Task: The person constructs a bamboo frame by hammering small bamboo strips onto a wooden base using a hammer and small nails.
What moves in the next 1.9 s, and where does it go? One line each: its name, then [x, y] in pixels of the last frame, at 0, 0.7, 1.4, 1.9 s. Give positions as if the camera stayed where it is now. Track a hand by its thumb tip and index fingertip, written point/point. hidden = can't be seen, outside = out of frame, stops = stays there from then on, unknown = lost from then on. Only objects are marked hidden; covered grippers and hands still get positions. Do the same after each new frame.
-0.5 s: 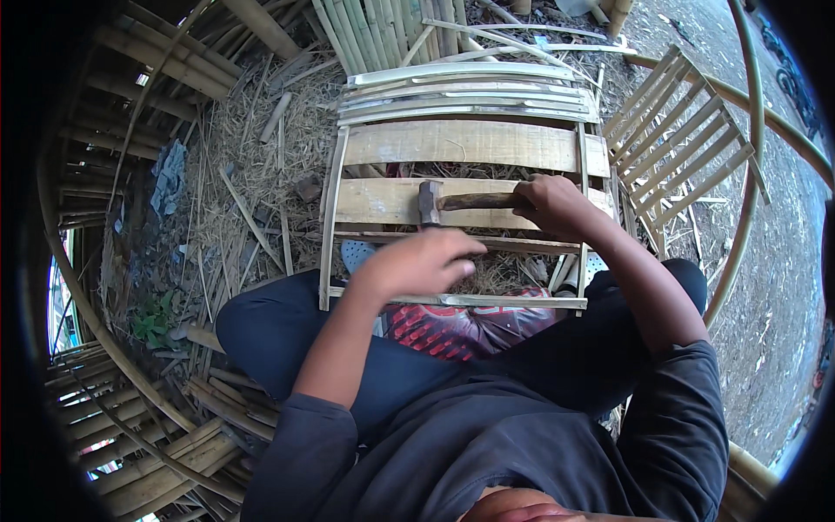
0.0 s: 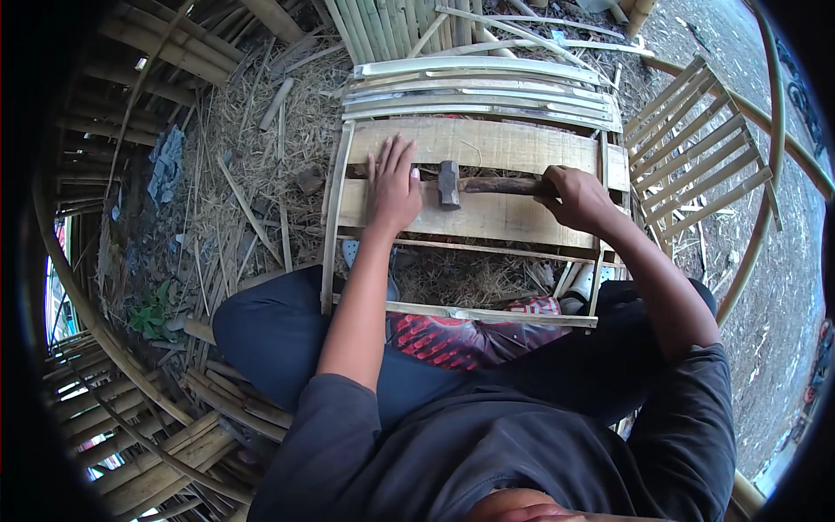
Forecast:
hammer with wooden handle: [483, 185] [666, 171] hidden hidden
left hand: [409, 169]/[410, 144] [400, 169]/[402, 143] [391, 162]/[396, 146] [346, 193]/[351, 198]
right hand: [540, 198]/[545, 188] [662, 188]/[661, 201] [638, 213]/[640, 224] [599, 237]/[608, 257]

